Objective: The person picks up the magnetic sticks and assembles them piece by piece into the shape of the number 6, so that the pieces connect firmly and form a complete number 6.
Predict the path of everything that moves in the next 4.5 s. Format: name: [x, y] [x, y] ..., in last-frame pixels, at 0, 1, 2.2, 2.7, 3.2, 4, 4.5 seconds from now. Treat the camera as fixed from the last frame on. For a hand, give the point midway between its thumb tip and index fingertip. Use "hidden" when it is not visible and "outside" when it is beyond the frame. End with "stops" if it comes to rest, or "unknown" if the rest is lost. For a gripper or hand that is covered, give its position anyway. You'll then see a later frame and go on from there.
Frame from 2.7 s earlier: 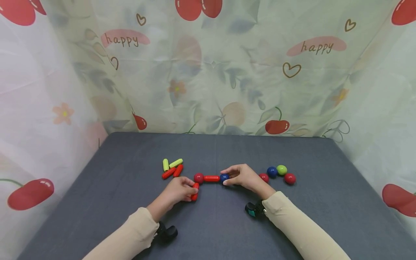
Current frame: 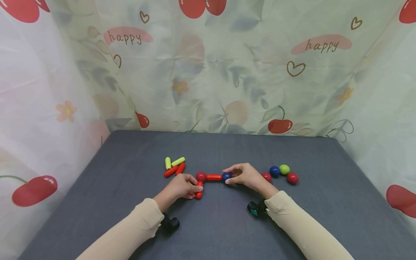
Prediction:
red magnetic ball: [266, 178] [266, 178] [266, 178] [266, 179] [263, 184] stops
right hand: [224, 175] [225, 172] [258, 167] [260, 175] [258, 181] [258, 180] [255, 181]

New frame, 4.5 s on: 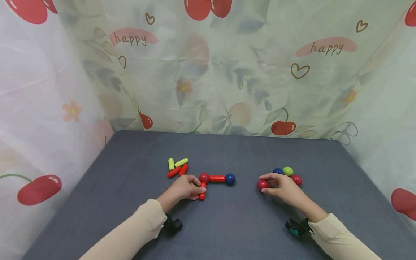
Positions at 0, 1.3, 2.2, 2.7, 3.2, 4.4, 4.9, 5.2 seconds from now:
red magnetic ball: [263, 186] [236, 202] [212, 204] [206, 205] [204, 204] stops
right hand: [258, 183] [232, 198] [210, 201] [204, 201] [202, 201] stops

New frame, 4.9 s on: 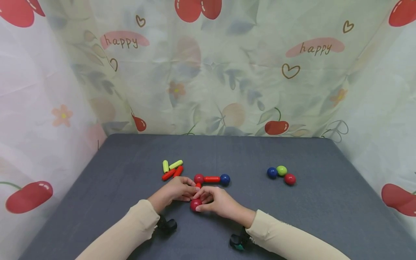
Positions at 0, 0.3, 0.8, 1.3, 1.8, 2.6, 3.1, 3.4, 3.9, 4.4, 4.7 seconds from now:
lime green magnetic stick: [166, 166] [166, 166] [166, 166] [166, 166] [166, 166] [166, 166] [166, 166] [165, 166] [160, 160] [170, 164] [180, 185]
left hand: [198, 186] [198, 186] [198, 186] [198, 186] [184, 167] [166, 162] [169, 163] [167, 163] [163, 155] [172, 157] [184, 177]

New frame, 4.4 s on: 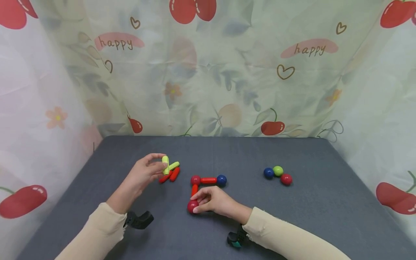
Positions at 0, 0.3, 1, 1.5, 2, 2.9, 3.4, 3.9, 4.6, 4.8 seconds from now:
lime green magnetic stick: [166, 165] [176, 186] [186, 225] [189, 225] stops
left hand: [168, 159] [180, 179] [190, 216] stops
right hand: [194, 202] [193, 202] [193, 202] [193, 202] [193, 202] [193, 202] [205, 192] [237, 169] [272, 159] [278, 161]

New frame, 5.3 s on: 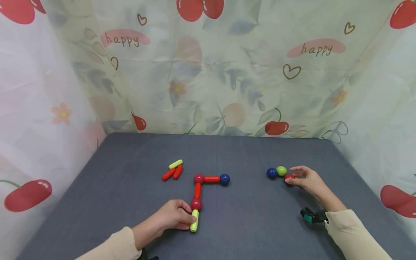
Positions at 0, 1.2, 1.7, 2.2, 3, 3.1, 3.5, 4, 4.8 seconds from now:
red magnetic stick: [198, 191] [199, 184] [203, 177] stops
red magnetic ball: [199, 178] [200, 172] [203, 167] stops
red magnetic stick: [212, 179] [213, 173] [215, 167] stops
blue magnetic ball: [225, 179] [225, 173] [227, 168] stops
red magnetic ball: [196, 205] [199, 196] [201, 189] stops
lime green magnetic stick: [194, 220] [197, 211] [199, 202] [200, 200] stops
red magnetic ball: [290, 179] [289, 179] [289, 179] [289, 179] [290, 179] [289, 180] [284, 180] [245, 186] [203, 209]
left hand: [195, 213] [197, 204] [200, 196] stops
right hand: [284, 173] [284, 177] [284, 177] [284, 177] [284, 177] [284, 177] [277, 177] [241, 182] [203, 205]

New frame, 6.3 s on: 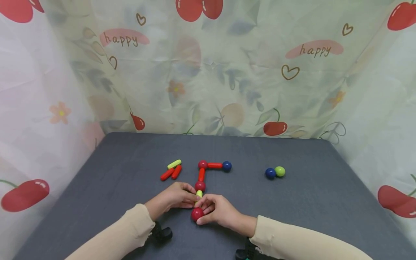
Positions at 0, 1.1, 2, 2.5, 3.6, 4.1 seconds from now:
red magnetic stick: [167, 174] [167, 174] [167, 174] [167, 173] [166, 169] [194, 166]
left hand: [199, 193] [199, 193] [168, 161] [169, 170] [170, 167] [196, 163]

